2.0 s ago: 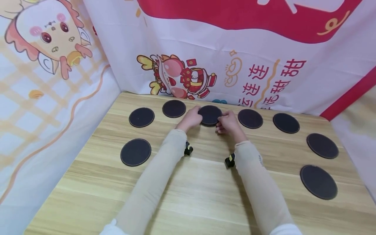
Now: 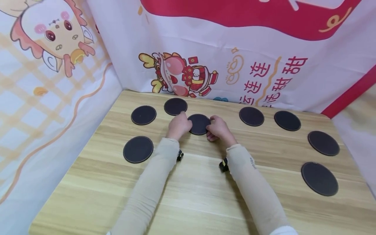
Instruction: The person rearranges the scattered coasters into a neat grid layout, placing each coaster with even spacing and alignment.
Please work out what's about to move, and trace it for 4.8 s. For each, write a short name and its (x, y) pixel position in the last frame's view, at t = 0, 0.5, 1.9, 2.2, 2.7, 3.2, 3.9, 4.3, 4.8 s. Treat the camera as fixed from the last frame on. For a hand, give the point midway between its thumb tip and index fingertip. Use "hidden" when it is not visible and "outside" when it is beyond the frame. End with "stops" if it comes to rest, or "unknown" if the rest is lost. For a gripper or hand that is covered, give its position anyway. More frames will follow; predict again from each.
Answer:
black round coaster: (251, 116) (251, 116) (249, 114) (248, 112) (246, 110) (240, 112) (228, 119) (226, 124) (225, 126)
left hand: (185, 118) (218, 113) (237, 110) (235, 112) (232, 108) (228, 108) (216, 116) (215, 122) (214, 123)
right hand: (206, 122) (235, 117) (255, 114) (255, 114) (254, 110) (244, 113) (233, 120) (233, 125) (232, 125)

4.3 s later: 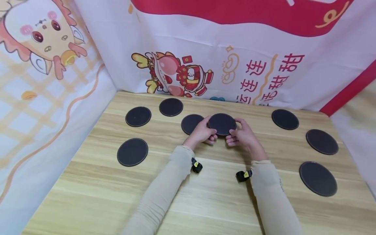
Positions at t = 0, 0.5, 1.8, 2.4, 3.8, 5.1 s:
left hand: (211, 122) (210, 123) (209, 124) (199, 119) (178, 108) (159, 108)
right hand: (229, 125) (229, 125) (229, 126) (230, 126) (226, 120) (178, 110)

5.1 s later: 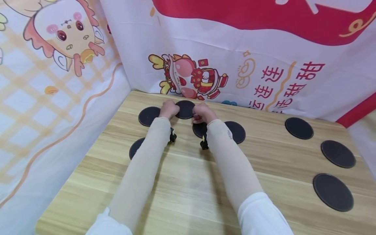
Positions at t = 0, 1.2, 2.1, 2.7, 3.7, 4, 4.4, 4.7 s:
black round coaster: (184, 110) (198, 100) (215, 106) (231, 115) (265, 134) (264, 137) stops
left hand: (172, 109) (186, 97) (203, 102) (218, 109) (252, 130) (252, 133) stops
right hand: (191, 112) (205, 100) (223, 107) (237, 116) (272, 135) (273, 138) (270, 137) (269, 137)

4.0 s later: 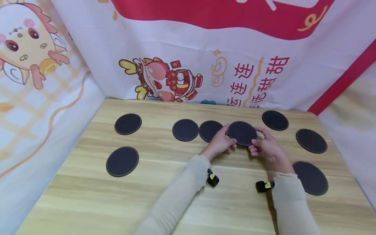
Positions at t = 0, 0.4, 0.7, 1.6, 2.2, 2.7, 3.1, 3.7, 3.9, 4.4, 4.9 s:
black round coaster: (310, 178) (310, 178) (310, 178) (310, 178) (310, 178) (309, 178) (302, 173) (290, 156) (282, 144) (271, 134) (270, 131)
left hand: (230, 130) (227, 131) (228, 131) (230, 133) (281, 173) (301, 181) (291, 176) (273, 153) (266, 141) (258, 131) (260, 132)
right hand: (250, 133) (247, 132) (247, 133) (248, 133) (289, 154) (320, 189) (312, 181) (299, 161) (292, 147) (279, 131) (279, 130)

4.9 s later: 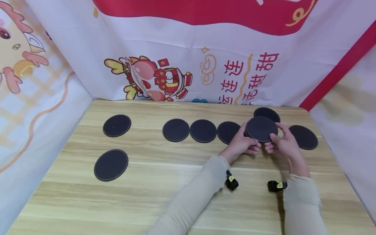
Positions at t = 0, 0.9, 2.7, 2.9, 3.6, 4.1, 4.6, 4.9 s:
dark green-black round coaster: (267, 117) (267, 117) (267, 117) (267, 117) (266, 108) (260, 104) (239, 110) (228, 115)
left hand: (251, 130) (250, 136) (255, 112) (259, 112) (255, 104) (246, 98) (224, 105) (214, 109)
right hand: (270, 128) (266, 135) (275, 118) (273, 114) (276, 109) (270, 105) (246, 108) (235, 114)

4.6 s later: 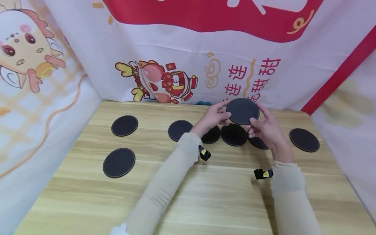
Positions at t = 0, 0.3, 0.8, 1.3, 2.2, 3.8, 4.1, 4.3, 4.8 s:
dark green-black round coaster: (243, 112) (232, 116) (214, 125) (193, 137) (177, 161) stops
left hand: (228, 107) (218, 111) (201, 120) (181, 132) (167, 158) (136, 151) (108, 159) (108, 161) (113, 160)
right hand: (249, 110) (238, 115) (222, 122) (202, 134) (185, 158) (170, 159) (140, 164) (130, 166) (132, 162)

